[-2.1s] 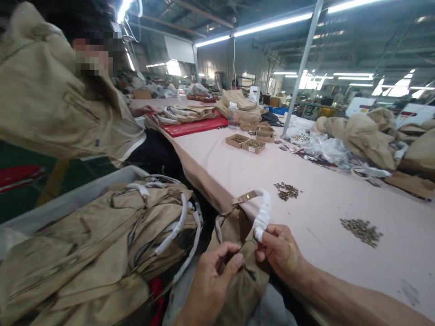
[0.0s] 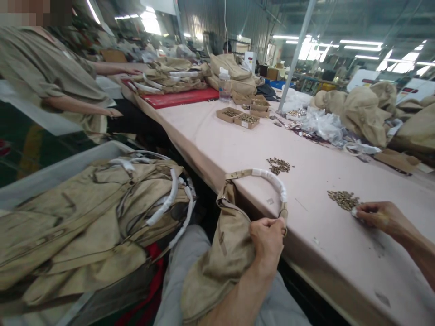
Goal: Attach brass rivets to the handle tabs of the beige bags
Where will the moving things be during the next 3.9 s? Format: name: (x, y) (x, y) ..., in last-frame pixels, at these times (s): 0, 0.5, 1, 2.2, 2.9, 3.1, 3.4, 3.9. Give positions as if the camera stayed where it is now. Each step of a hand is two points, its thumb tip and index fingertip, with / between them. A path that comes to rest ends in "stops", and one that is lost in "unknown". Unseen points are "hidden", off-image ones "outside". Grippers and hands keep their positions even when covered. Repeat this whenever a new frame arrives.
beige bag with white-wrapped handle: (226, 254) (236, 240) (233, 237) (224, 258) (222, 252) (222, 252) (220, 239) (223, 221)
left hand: (281, 219)/(284, 226) (284, 213)/(284, 221) (283, 213)/(281, 219) (283, 225)/(284, 225) (280, 225)/(281, 221) (279, 225)/(279, 224) (273, 225)/(270, 220) (271, 221)/(274, 232)
right hand: (355, 215)/(356, 216) (351, 208)/(348, 208) (345, 207)/(344, 210) (291, 224)/(284, 220) (281, 201)/(288, 208) (268, 196)/(267, 194) (260, 195)/(256, 189) (253, 191)/(249, 183)

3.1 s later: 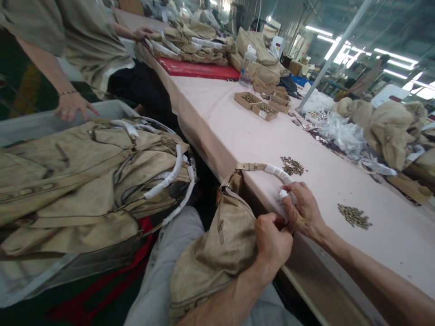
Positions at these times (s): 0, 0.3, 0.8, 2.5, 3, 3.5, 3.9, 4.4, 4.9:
beige bag with white-wrapped handle: (224, 243) (224, 228) (229, 210) hidden hidden (237, 214) (228, 236) (224, 241) (226, 242)
dark-handled thread snips: hidden hidden hidden hidden (350, 149) (356, 160) (316, 215) (308, 220) (310, 227)
left hand: (290, 227)/(290, 226) (284, 225)/(282, 220) (281, 220)/(283, 233) unknown
right hand: (287, 195)/(284, 192) (274, 191)/(271, 183) (268, 185)/(265, 175) (330, 140)/(333, 140) (354, 148)/(357, 151) (367, 157)/(363, 161) (305, 208)/(304, 212) (292, 212)/(297, 215) (288, 181)/(284, 162)

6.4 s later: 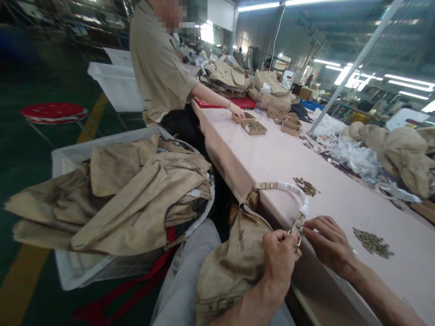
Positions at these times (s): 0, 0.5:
beige bag with white-wrapped handle: (235, 258) (226, 261)
left hand: (296, 237)/(300, 247) (285, 233)/(287, 244)
right hand: (311, 237)/(301, 233) (308, 227)/(305, 219)

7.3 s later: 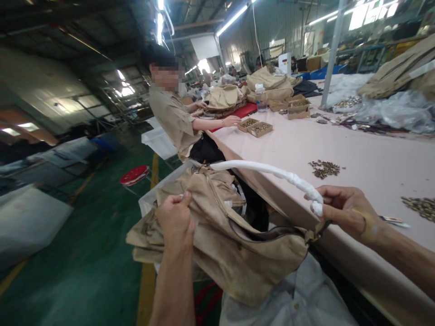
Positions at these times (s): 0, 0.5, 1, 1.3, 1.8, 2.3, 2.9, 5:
beige bag with white-wrapped handle: (235, 240) (244, 248) (255, 246) (263, 258) (255, 241) (251, 235) (253, 217) (240, 223)
left hand: (190, 191)/(185, 199) (193, 196)/(189, 201) (200, 218)/(196, 221) (230, 219)/(211, 212) (325, 247)/(312, 237) (308, 234)/(300, 235) (299, 225)/(305, 236) (287, 236)/(284, 238)
right hand: (313, 215)/(309, 202) (319, 213)/(317, 209) (315, 210)/(313, 207) (320, 224)/(304, 209) (318, 225)/(307, 212) (299, 212)/(295, 207) (299, 207)/(297, 208) unknown

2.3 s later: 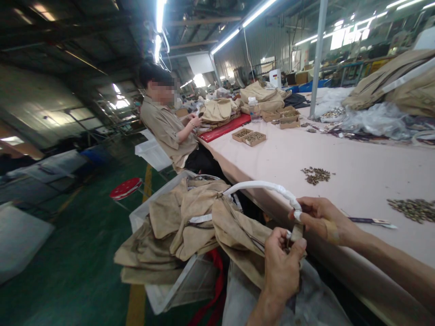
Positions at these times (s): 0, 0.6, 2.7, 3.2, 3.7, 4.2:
beige bag with white-wrapped handle: (248, 244) (250, 226) (238, 233) (240, 237) (244, 237) (245, 236)
left hand: (303, 240)/(296, 242) (294, 232)/(301, 243) (284, 244)/(281, 247) (288, 243)/(286, 243) (291, 252)/(290, 247) (292, 250)/(294, 246)

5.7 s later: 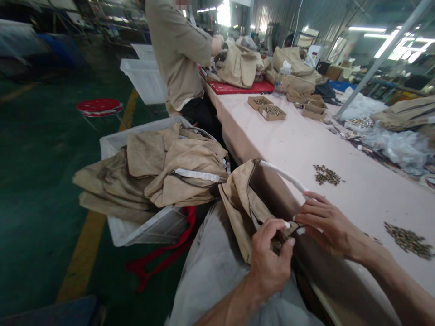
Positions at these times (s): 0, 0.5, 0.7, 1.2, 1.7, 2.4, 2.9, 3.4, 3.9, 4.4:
beige bag with white-wrapped handle: (245, 206) (257, 219) (265, 212) (265, 200) (265, 193) (257, 209) (254, 221) (247, 221) (249, 225) (251, 219)
left hand: (294, 243)/(291, 228) (311, 244)/(314, 241) (315, 238)/(315, 231) (312, 227)/(308, 220) (314, 231)/(309, 220) (307, 233)/(305, 225) (304, 237)/(304, 232) (296, 237)/(300, 232) (293, 244)/(298, 243) (290, 239)/(287, 233)
right hand: (306, 228)/(295, 227) (328, 234)/(324, 227) (340, 233)/(333, 222) (416, 222)/(411, 222) (402, 235)/(410, 242) (411, 249)/(413, 254) (343, 252)/(337, 250) (306, 242)/(298, 241) (301, 243)/(301, 242) (298, 233)/(304, 212)

